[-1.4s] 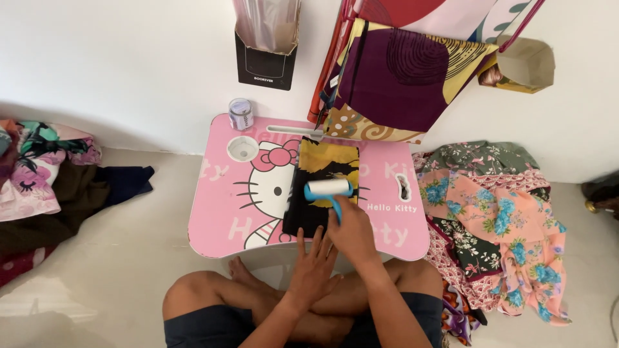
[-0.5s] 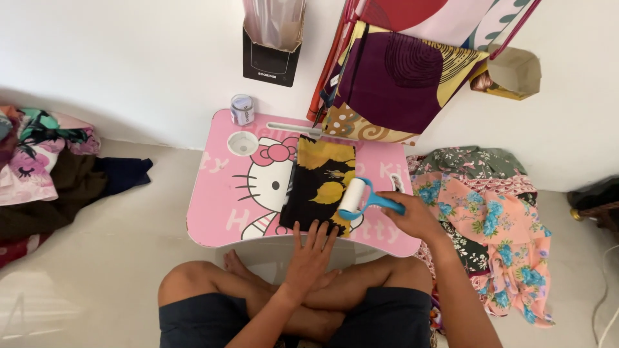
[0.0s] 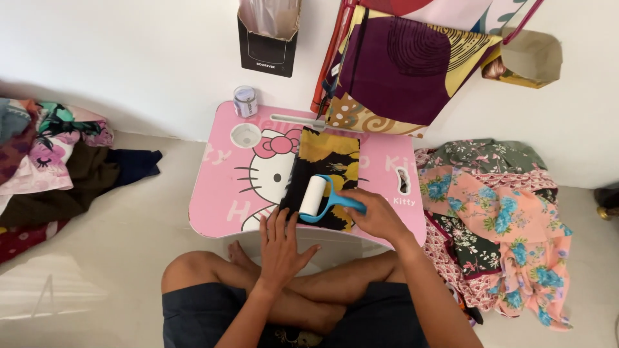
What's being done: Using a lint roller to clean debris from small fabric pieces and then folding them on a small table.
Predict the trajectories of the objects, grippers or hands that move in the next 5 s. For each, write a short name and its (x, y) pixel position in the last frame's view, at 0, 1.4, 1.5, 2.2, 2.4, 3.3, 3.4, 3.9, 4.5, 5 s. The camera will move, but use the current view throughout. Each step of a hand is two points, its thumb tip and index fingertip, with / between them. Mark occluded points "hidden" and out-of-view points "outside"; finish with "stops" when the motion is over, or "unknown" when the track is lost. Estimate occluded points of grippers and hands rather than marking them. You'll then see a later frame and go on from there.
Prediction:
blue and white lint roller: (326, 199) (325, 167) (316, 162) (302, 177) (299, 143) (337, 155) (326, 184) (369, 223) (537, 74) (535, 85)
black and yellow leaf-print fabric: (322, 178) (322, 178) (322, 178) (322, 178) (322, 178) (322, 178) (322, 178) (322, 178) (322, 178) (322, 190)
left hand: (319, 244)/(295, 213) (319, 257)/(315, 221) (319, 257)/(316, 221) (310, 246)/(310, 220) (309, 246)/(308, 219) (311, 251)/(313, 221) (312, 252)/(312, 221) (310, 256)/(310, 224) (305, 258)/(299, 230) (330, 244)/(339, 219)
right hand: (352, 213)/(338, 193) (346, 178)/(339, 161) (336, 174)/(330, 157) (311, 212)/(313, 194) (315, 207)/(318, 189) (346, 174)/(346, 157) (344, 203)/(338, 183) (386, 244)/(381, 226) (520, 103)/(538, 84) (530, 120)/(567, 101)

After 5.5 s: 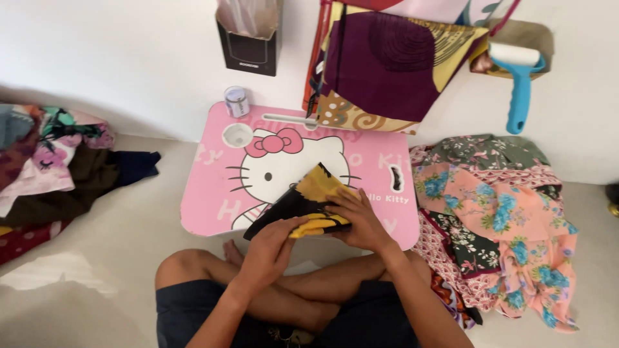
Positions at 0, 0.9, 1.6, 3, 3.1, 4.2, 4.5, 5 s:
blue and white lint roller: (519, 73) (519, 73) (519, 73) (519, 73) (519, 73) (519, 73) (519, 73) (456, 134)
black and yellow leaf-print fabric: (302, 206) (300, 172) (297, 174) (297, 172) stops
left hand: (294, 240)/(302, 219) (278, 194)/(265, 171) (275, 205)/(258, 187) (299, 239)/(295, 209) (293, 235)/(294, 208) (308, 241)/(301, 209) (307, 247)/(301, 214) (311, 249)/(312, 219)
right hand: (331, 237)/(327, 210) (320, 191)/(331, 167) (308, 226)/(308, 202) (331, 208)/(341, 183) (333, 207)/(345, 184) (384, 182)/(390, 173) (486, 111)/(532, 93) (461, 173)/(475, 144)

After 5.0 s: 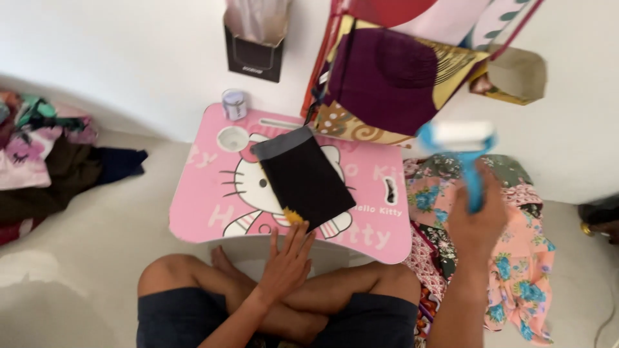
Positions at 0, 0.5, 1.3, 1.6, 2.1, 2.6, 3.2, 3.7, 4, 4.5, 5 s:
blue and white lint roller: (463, 153) (290, 190) (325, 193) (303, 146) (329, 184) (278, 141) (266, 152) (301, 192) (341, 194) (332, 201) (313, 146)
left hand: (309, 260)/(311, 230) (306, 254)/(309, 230) (305, 253)/(308, 231) (304, 255)/(308, 231) (306, 257)/(310, 231) (301, 259)/(309, 230) (302, 258)/(309, 229) (296, 244)/(290, 225) (294, 240)/(289, 223) (294, 231)/(287, 212) (291, 233)/(281, 210)
right hand: (464, 190)/(479, 163) (304, 208)/(301, 189) (339, 210)/(339, 193) (316, 159)/(315, 144) (343, 203)/(343, 184) (291, 153)/(289, 138) (282, 166)/(278, 149) (323, 198)/(315, 184) (363, 201)/(355, 189) (341, 221)/(342, 203) (320, 159)/(322, 148)

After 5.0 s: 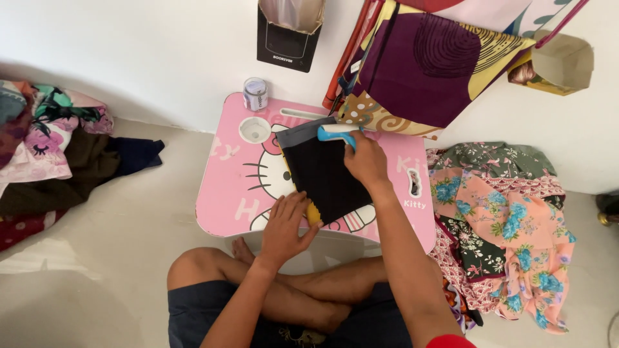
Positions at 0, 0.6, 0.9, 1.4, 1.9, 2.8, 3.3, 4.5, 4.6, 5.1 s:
blue and white lint roller: (341, 134) (342, 224) (327, 202) (339, 214) (345, 173) (360, 186) (333, 127) (322, 155) (350, 166) (583, 84)
left hand: (320, 223)/(310, 199) (298, 201)/(302, 191) (289, 197)/(291, 181) (307, 215)/(307, 184) (321, 218)/(305, 184) (320, 221)/(310, 191) (321, 220)/(312, 197) (322, 221)/(312, 196) (320, 224)/(311, 200) (317, 249)/(308, 205)
right hand: (348, 148)/(349, 137) (356, 246)/(352, 227) (335, 220)/(332, 204) (350, 235)/(347, 217) (353, 190)/(352, 177) (369, 204)/(368, 190) (341, 143)/(341, 130) (334, 174)/(337, 155) (361, 188)/(367, 171) (556, 114)/(581, 102)

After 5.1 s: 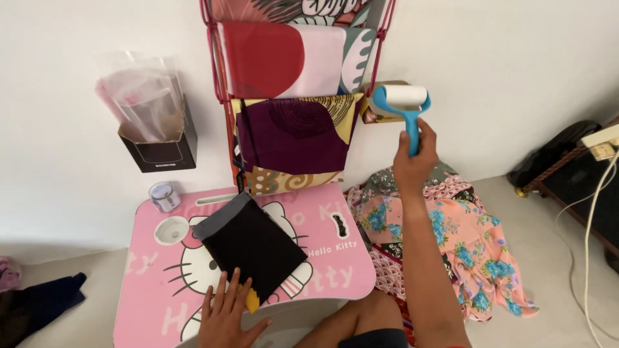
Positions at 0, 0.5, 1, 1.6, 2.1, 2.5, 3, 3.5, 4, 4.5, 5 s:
black and yellow leaf-print fabric: (250, 247) (250, 247) (262, 260) (268, 274) (266, 252) stops
left hand: (272, 321)/(247, 280) (262, 310)/(255, 282) (257, 325)/(257, 309) (245, 315)/(254, 293) (236, 259)/(233, 262) (233, 252)/(235, 251) (233, 249)/(232, 247) (237, 248)/(233, 245) (236, 247)/(228, 237) (242, 259)/(242, 242) (244, 256)/(233, 238)
right hand: (405, 135)/(417, 120) (404, 151)/(424, 135) (309, 297)/(290, 274) (310, 308)/(303, 301) (291, 254)/(289, 234) (297, 245)/(295, 238) (293, 249)/(297, 238) (293, 244)/(295, 237) (297, 239)/(299, 230) (295, 250)/(292, 237) (296, 243)/(295, 227)

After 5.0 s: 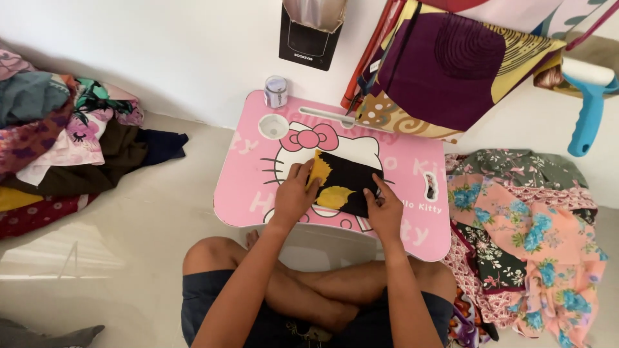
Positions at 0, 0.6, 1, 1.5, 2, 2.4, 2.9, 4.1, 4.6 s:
black and yellow leaf-print fabric: (345, 184) (341, 183) (341, 183) (337, 190) (349, 170) (346, 177) (343, 182) (357, 187) (358, 184)
left hand: (319, 181)/(313, 161) (318, 177)/(314, 159) (339, 188)/(326, 161) (320, 184)/(323, 153) (325, 163)/(327, 147) (319, 201)/(317, 185) (311, 195)/(311, 191) (357, 246)/(364, 231) (362, 246)/(371, 226)
right hand: (368, 191)/(374, 175) (366, 184)/(380, 169) (343, 188)/(355, 166) (351, 197)/(358, 170) (365, 180)/(372, 167) (364, 207)/(369, 189) (363, 210)/(363, 201) (376, 178)/(390, 176) (377, 179)/(393, 165)

